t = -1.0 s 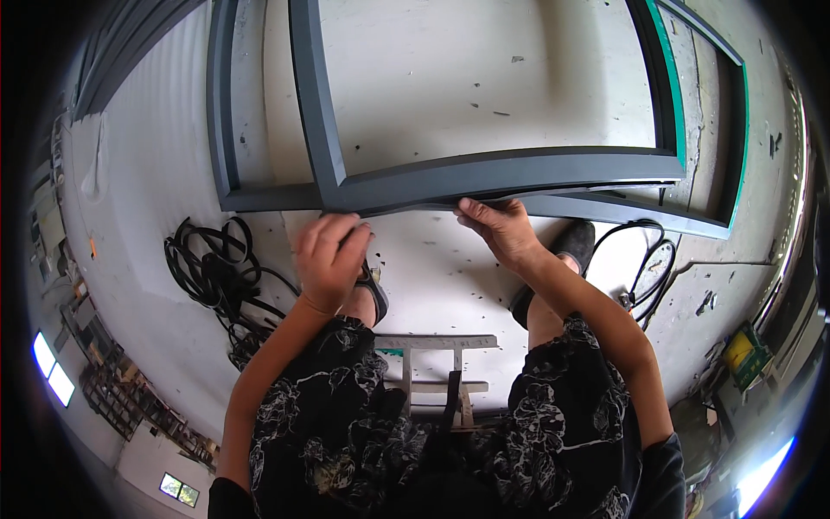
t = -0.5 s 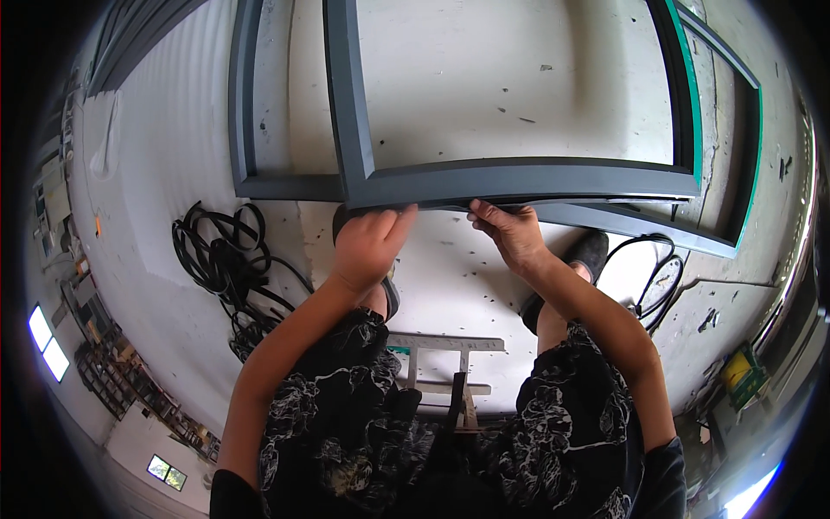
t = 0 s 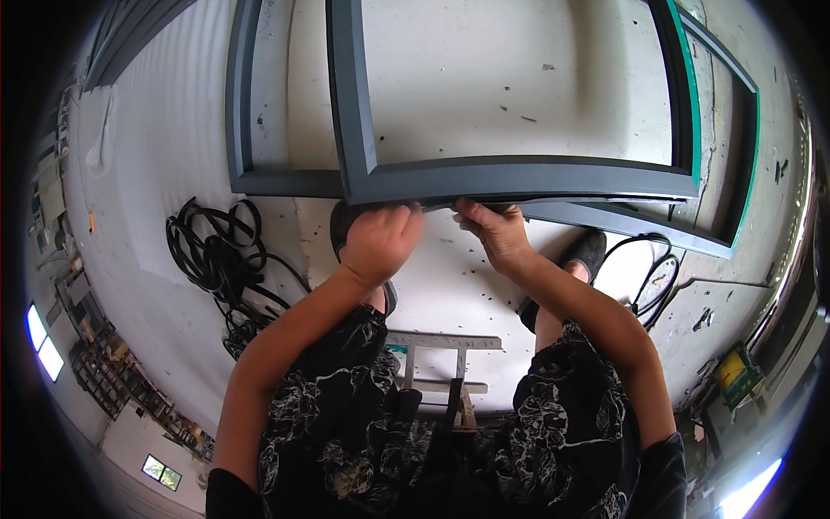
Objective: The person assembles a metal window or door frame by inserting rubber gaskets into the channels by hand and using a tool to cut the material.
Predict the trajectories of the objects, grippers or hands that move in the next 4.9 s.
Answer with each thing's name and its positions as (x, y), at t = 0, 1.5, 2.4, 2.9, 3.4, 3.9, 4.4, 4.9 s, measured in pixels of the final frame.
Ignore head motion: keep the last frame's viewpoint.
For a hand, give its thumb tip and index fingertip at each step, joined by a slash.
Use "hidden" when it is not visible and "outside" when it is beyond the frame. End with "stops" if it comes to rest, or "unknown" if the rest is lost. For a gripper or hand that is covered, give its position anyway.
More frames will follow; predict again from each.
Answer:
dark gray metal window frame with green edge: (519, 176) (549, 171) (557, 169) (554, 171) stops
black rubber gasket strip: (519, 200) (550, 194) (558, 194) (553, 194) stops
left hand: (406, 222)/(414, 210) (433, 217)/(444, 203) (438, 216)/(449, 201) (440, 217)/(449, 200) (442, 214)/(450, 201) (425, 239)/(426, 237) (427, 201)/(429, 199) (436, 204)/(438, 200)
right hand: (464, 205)/(466, 199) (558, 194)/(559, 193) (519, 196)/(520, 194) (490, 199)/(488, 197) (472, 200)/(470, 198) (469, 201)/(468, 199) (460, 201)/(458, 196) (454, 204)/(454, 202)

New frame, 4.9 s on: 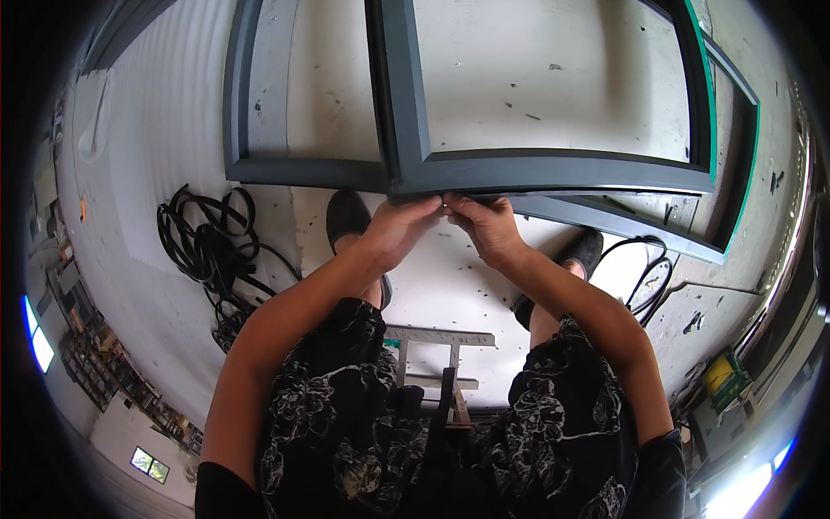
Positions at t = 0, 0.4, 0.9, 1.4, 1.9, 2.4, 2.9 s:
dark gray metal window frame with green edge: (552, 170) (552, 170) (571, 168) (566, 168) (559, 172) (572, 175) (575, 172)
black rubber gasket strip: (552, 193) (551, 193) (572, 190) (567, 188) (560, 197) (573, 196) (584, 192)
left hand: (436, 197)/(438, 193) (428, 197)/(431, 198) (402, 200)/(404, 196) (403, 202)/(403, 200) (429, 208)/(418, 199) (433, 204)/(422, 193) (383, 140)/(394, 144)
right hand: (454, 198)/(454, 195) (500, 193)/(501, 192) (608, 189)/(608, 200) (610, 195)/(606, 198) (571, 216)/(566, 208) (538, 226)/(533, 224) (527, 184)/(534, 159)

